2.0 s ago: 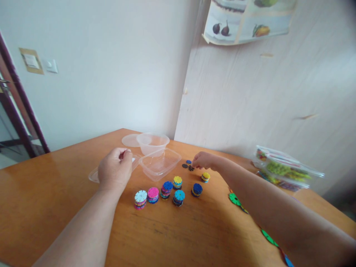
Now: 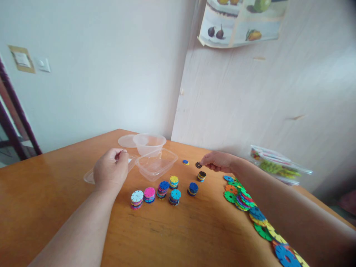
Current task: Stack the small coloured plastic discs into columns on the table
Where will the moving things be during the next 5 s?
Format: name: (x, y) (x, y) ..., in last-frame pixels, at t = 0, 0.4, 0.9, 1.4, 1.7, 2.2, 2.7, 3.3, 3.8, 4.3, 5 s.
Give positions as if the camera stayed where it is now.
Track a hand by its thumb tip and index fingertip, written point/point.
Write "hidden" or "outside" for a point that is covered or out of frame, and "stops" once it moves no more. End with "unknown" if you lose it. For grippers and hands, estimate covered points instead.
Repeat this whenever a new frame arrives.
dark brown plastic disc: (199, 165) (202, 173) (202, 173) (202, 173) (202, 173) hidden hidden hidden hidden hidden hidden
dark blue plastic disc: (185, 162) (185, 162) (185, 162) (187, 164) (200, 164) (202, 174) (202, 174) (202, 174) hidden hidden hidden
yellow plastic disc: (187, 163) (187, 163) (187, 163) (187, 163) (187, 163) (187, 163) (186, 163) (200, 161) (203, 172) stops
clear rectangular plastic container: (157, 164) (157, 164) (157, 164) (157, 164) (157, 164) (157, 164) (157, 164) (157, 164) (157, 164) (157, 164) (165, 154)
right hand: (198, 164)/(205, 164) (204, 170)/(211, 170) (188, 164)/(191, 162) (186, 164)/(190, 163) (199, 163)/(205, 164) (204, 168)/(209, 169) (186, 165)/(189, 164) (199, 161)/(201, 161) (203, 169)/(205, 169) (188, 164)/(184, 158) (183, 157)/(182, 158)

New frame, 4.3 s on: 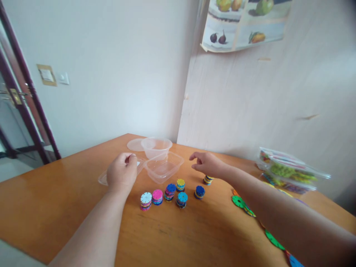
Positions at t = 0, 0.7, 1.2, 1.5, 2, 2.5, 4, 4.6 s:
clear rectangular plastic container: (164, 167) (172, 157) (214, 210) outside (227, 264) stops
left hand: (133, 156)/(134, 159) (133, 156)/(134, 159) (130, 156)/(131, 158) (124, 158)/(125, 159) (119, 172)/(121, 173) (134, 208)/(129, 200) (137, 209)/(132, 202) (138, 207)/(132, 202)
right hand: (194, 167)/(190, 161) (189, 160)/(188, 161) (244, 212)/(235, 207) (263, 256)/(246, 249) outside outside outside outside

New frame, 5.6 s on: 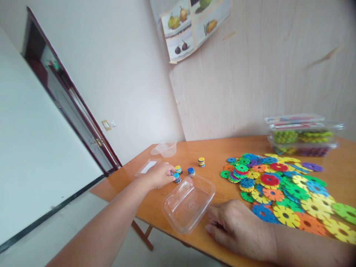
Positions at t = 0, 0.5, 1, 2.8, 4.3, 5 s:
light blue plastic disc: (176, 176) (176, 175) (176, 175) (202, 191) stops
yellow plastic disc: hidden hidden hidden (176, 176) (193, 191) (191, 199)

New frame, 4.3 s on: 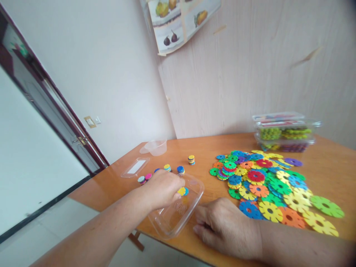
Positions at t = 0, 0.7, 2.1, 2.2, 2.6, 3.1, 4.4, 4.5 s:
clear rectangular plastic container: (177, 207) (177, 207) (180, 199) stops
yellow plastic disc: (181, 191) (179, 200) (182, 196) (182, 196) (183, 196) (181, 194) stops
dark blue plastic disc: (180, 168) (180, 168) (180, 168) (180, 168) (180, 168) (180, 168) (172, 193) (171, 198)
left hand: (180, 194)/(176, 194) (175, 200)/(172, 202) (181, 183)/(183, 188) (178, 192)/(181, 199) (172, 198)/(177, 206) unknown

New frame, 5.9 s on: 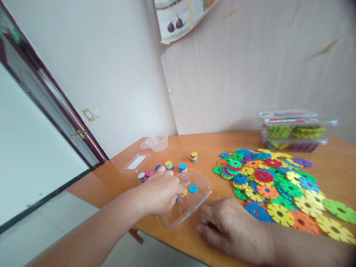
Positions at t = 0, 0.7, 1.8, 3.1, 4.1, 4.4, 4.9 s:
yellow plastic disc: (168, 163) hidden (169, 163) (184, 192) stops
left hand: (175, 196)/(177, 203) (186, 187)/(189, 191) (170, 166)/(169, 162) (185, 193)/(185, 192) (184, 170)/(184, 165) stops

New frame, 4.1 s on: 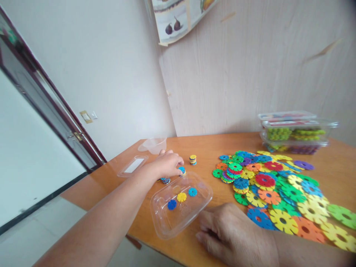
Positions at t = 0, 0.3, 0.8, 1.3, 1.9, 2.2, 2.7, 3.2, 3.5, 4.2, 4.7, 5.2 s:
light blue plastic disc: (182, 170) (182, 169) (181, 169) (179, 161) (195, 193) (195, 193) (195, 190) (192, 190) (192, 190) (192, 190) hidden hidden
light blue plastic disc: (165, 179) (165, 179) (165, 179) (165, 179) (165, 179) (165, 179) (165, 179) (165, 179) (164, 176) (179, 172) (195, 189) (193, 189)
left hand: (183, 173)/(183, 169) (182, 172)/(181, 170) (181, 173)/(182, 169) (180, 165)/(180, 161) (194, 195)/(193, 193) (195, 198)/(191, 194) (197, 192)/(190, 191) (164, 172)/(164, 172) (166, 181)/(164, 179) (178, 176)/(179, 172) (193, 192)/(191, 190) (178, 169)/(178, 171)

